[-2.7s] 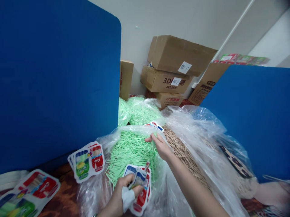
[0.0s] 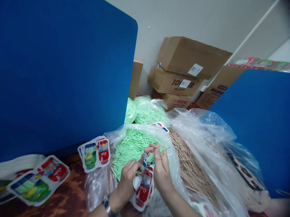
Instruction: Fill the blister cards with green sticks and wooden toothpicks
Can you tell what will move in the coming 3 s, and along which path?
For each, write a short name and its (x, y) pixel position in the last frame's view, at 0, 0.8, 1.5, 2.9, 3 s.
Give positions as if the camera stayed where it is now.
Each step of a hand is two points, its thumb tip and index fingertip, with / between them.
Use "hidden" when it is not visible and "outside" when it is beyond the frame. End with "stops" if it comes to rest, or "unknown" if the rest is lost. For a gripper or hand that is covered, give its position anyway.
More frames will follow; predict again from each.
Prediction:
green and red printed blister card: (143, 162) (141, 162) (139, 163) (99, 151) (99, 153)
left hand: (143, 169)/(142, 174) (144, 166)/(142, 171) (138, 164)/(134, 156) (103, 155)/(94, 145) (116, 169)/(117, 160)
right hand: (157, 150)/(149, 151) (149, 154)/(145, 141) (149, 153)/(149, 155) (148, 175)/(151, 168) (148, 175)/(151, 167)

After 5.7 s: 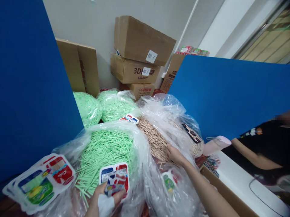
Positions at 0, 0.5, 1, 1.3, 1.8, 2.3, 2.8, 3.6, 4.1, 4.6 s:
green and red printed blister card: (116, 183) (118, 181) (135, 168) (136, 168) (138, 161) (152, 152) (150, 153) (131, 174) (129, 176) (127, 174)
bunch of wooden toothpicks: hidden (164, 151) (170, 136) (157, 145) (160, 146) hidden hidden hidden hidden hidden
left hand: (123, 189)/(121, 189) (127, 187)/(124, 183) (143, 175)/(140, 170) (142, 174)/(139, 171) (140, 164)/(138, 172) (153, 156)/(150, 162) (155, 158)/(151, 159) (131, 172)/(128, 177) (125, 190)/(116, 195) (124, 189)/(117, 192)
right hand: (166, 149)/(166, 152) (163, 144)/(162, 147) (167, 137)/(163, 137) (151, 151)/(145, 151) (155, 152)/(148, 151) unknown

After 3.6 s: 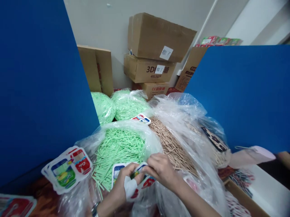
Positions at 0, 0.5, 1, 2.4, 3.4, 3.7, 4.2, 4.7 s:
green and red printed blister card: (142, 175) (139, 177) (138, 174) (125, 158) (125, 158) (125, 157) (123, 155) (113, 155)
bunch of green sticks: hidden hidden hidden (143, 137) (139, 150) hidden hidden hidden
left hand: (143, 173)/(139, 178) (136, 190)/(127, 193) (135, 188)/(128, 190) (127, 169)/(122, 176) (127, 169)/(123, 176) (125, 170)/(123, 175) (121, 166)/(120, 168) (111, 166)/(110, 168)
right hand: (142, 168)/(150, 170) (137, 138)/(134, 137) (135, 133)/(134, 133) (139, 141)/(133, 144) (134, 154)/(128, 152) (130, 157)/(127, 142) (132, 147)/(130, 137) (121, 166)/(117, 170)

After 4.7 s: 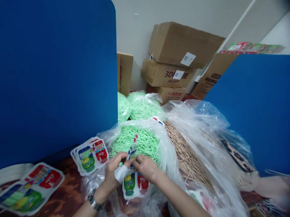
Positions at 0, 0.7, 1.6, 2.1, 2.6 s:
green and red printed blister card: (132, 149) (137, 155) (132, 159) (132, 163) (93, 157)
left hand: (130, 159)/(129, 160) (135, 165)/(134, 166) (134, 160)/(128, 159) (131, 164)/(130, 157) (92, 159)/(89, 155)
right hand: (136, 162)/(133, 165) (144, 150)/(143, 146) (143, 153)/(145, 153) (142, 154)/(143, 154) (146, 170)/(146, 163)

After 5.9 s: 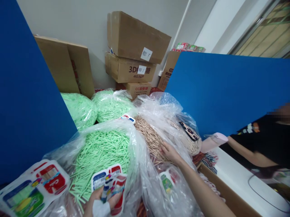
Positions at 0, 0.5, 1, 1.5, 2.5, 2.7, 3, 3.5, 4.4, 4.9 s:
green and red printed blister card: hidden (134, 167) (151, 161) (153, 156) (124, 181) (115, 188) (116, 180) (119, 186) (120, 183) (112, 174)
bunch of wooden toothpicks: hidden (168, 139) (174, 141) (167, 146) hidden hidden hidden hidden hidden hidden
right hand: (161, 144)/(160, 150) (165, 139)/(161, 140) (168, 144)/(162, 143) (172, 146)/(164, 134) (128, 177)/(134, 177) (117, 186)/(123, 189) (122, 145)/(116, 144) (134, 147)/(130, 144) (131, 144)/(128, 142) (126, 138)/(124, 141)

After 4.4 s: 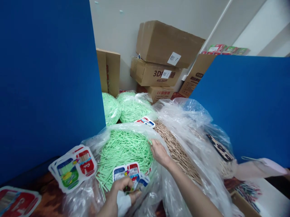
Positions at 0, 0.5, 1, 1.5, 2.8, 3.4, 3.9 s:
green and red printed blister card: (141, 183) (136, 171) (135, 162) (133, 161) (126, 169) (89, 189) (79, 174)
bunch of green sticks: hidden (152, 139) (156, 141) (145, 149) hidden hidden hidden
left hand: (137, 191)/(130, 195) (133, 181)/(124, 185) (133, 171)/(129, 178) (132, 169)/(130, 175) (125, 171)/(124, 165) (89, 186)/(91, 182) (77, 172)/(64, 162)
right hand: (151, 147)/(148, 144) (151, 140)/(147, 142) (150, 146)/(144, 145) (140, 155)/(134, 151) (134, 160)/(138, 157) (126, 175)/(121, 174) (134, 167)/(136, 166)

